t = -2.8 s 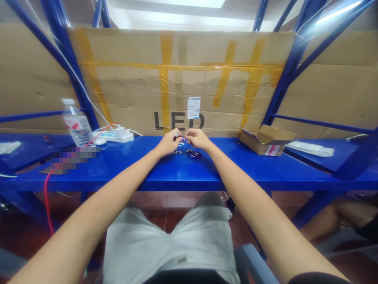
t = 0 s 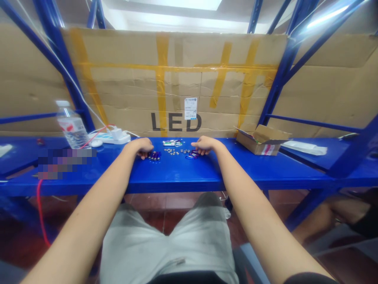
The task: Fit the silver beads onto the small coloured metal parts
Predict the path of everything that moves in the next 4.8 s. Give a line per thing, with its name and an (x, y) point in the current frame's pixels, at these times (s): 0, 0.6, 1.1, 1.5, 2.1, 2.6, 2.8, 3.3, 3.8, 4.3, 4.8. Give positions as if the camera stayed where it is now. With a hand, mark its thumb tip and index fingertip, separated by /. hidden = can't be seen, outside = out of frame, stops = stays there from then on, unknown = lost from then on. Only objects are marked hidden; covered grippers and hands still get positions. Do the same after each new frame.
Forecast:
left hand: (154, 152)/(151, 153) (155, 144)/(152, 146) (166, 145)/(170, 146) (167, 144)/(169, 143) (166, 141)/(165, 143) (179, 140)/(179, 140) (178, 140)/(177, 143) (175, 139)/(177, 139) (167, 143)/(170, 144) (164, 148)/(167, 150) (158, 147)/(162, 148)
right hand: (190, 145)/(197, 150) (195, 139)/(196, 143) (194, 138)/(195, 142) (194, 137)/(194, 142) (192, 136)/(192, 140) (178, 142)/(184, 145) (181, 139)/(186, 143) (184, 138)/(189, 142) stops

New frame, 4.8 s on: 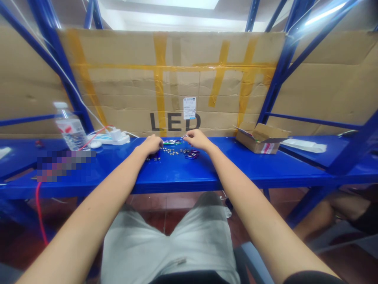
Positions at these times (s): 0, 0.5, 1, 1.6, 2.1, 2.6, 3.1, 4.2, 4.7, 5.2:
left hand: (158, 148)/(162, 148) (156, 140)/(155, 138) (158, 150)/(153, 150) (173, 142)/(172, 137) (178, 141)/(177, 139) (178, 135)/(175, 135) (177, 139)/(174, 137) (181, 149)/(181, 149) (178, 148)/(182, 148) (181, 148)/(181, 148)
right hand: (184, 138)/(189, 142) (183, 138)/(189, 142) (183, 139)/(188, 143) (180, 141)/(185, 144) (177, 141)/(181, 141) (179, 132)/(181, 133) (182, 143)/(182, 142) (201, 148)/(201, 146) stops

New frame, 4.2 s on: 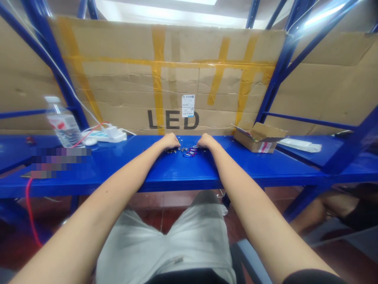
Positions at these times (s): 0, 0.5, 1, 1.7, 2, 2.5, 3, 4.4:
left hand: (179, 147)/(179, 147) (176, 146)/(179, 146) (179, 146)/(179, 147) (179, 149)/(185, 148) (180, 145)/(185, 144) (159, 145)/(159, 145) unknown
right hand: (199, 147)/(199, 145) (196, 146)/(198, 146) (196, 145)/(198, 146) (195, 142)/(197, 143) (196, 142)/(197, 143) (196, 144)/(198, 144) (196, 145)/(197, 144) (193, 139)/(193, 139)

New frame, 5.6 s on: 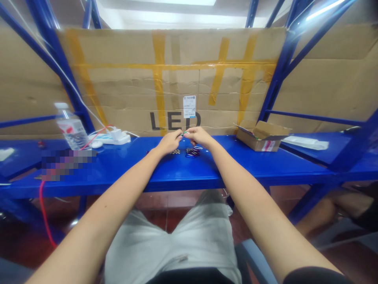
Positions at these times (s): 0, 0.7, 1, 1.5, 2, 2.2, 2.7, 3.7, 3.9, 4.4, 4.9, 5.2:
small green metal part: (185, 134) (186, 133) (187, 132) (187, 133) (187, 135) (187, 135) (187, 135) (183, 131) (183, 132) (184, 137) (194, 138) (198, 144)
small green metal cylinder: hidden hidden hidden hidden hidden hidden hidden (176, 130) (177, 131) (178, 133) (178, 138) (183, 143)
left hand: (181, 137)/(182, 139) (183, 135)/(183, 138) (179, 133)/(180, 132) (168, 148)/(170, 149) (167, 148)/(173, 146) (165, 148)/(170, 148) (164, 143)/(168, 143) (182, 133)/(179, 135) (182, 132)/(179, 134) (182, 135)/(181, 135) (182, 141)/(181, 140) (188, 148)/(185, 149)
right hand: (182, 135)/(187, 138) (184, 134)/(184, 137) (184, 133)/(185, 136) (185, 135)/(187, 138) (185, 136)/(187, 139) (184, 136)/(188, 139) (185, 136)/(187, 139) (185, 130)/(185, 129) (184, 131)/(184, 132) (183, 138)/(185, 137) (192, 137)/(192, 136) (197, 141)/(197, 142)

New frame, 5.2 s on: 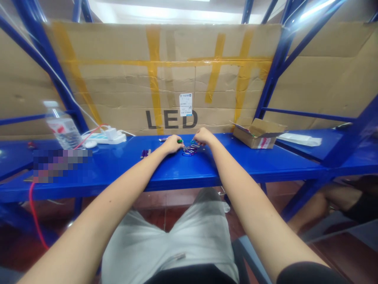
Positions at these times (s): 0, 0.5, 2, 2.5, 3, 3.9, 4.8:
small black hand tool: hidden hidden hidden hidden hidden (176, 134) (171, 140)
small green metal cylinder: (180, 141) (154, 129) hidden hidden hidden hidden hidden
left hand: (185, 147)/(182, 147) (154, 134)/(155, 128) (154, 150)/(153, 151) (165, 139)/(168, 140) (165, 141)/(166, 142) (177, 134)/(179, 136) (178, 135)/(179, 137)

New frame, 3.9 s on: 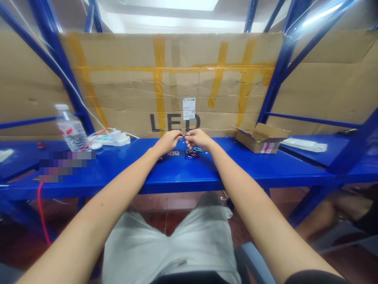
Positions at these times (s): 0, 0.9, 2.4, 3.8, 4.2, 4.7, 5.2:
small black hand tool: (179, 137) (174, 143) hidden hidden hidden hidden hidden
left hand: (180, 137)/(182, 139) (180, 138)/(181, 140) (168, 137)/(171, 135) (179, 139)/(179, 138) stops
right hand: (183, 138)/(186, 140) (187, 132)/(187, 135) (186, 134)/(187, 137) (180, 143)/(178, 141) (179, 140)/(177, 138) (181, 138)/(179, 138) (179, 140)/(180, 137)

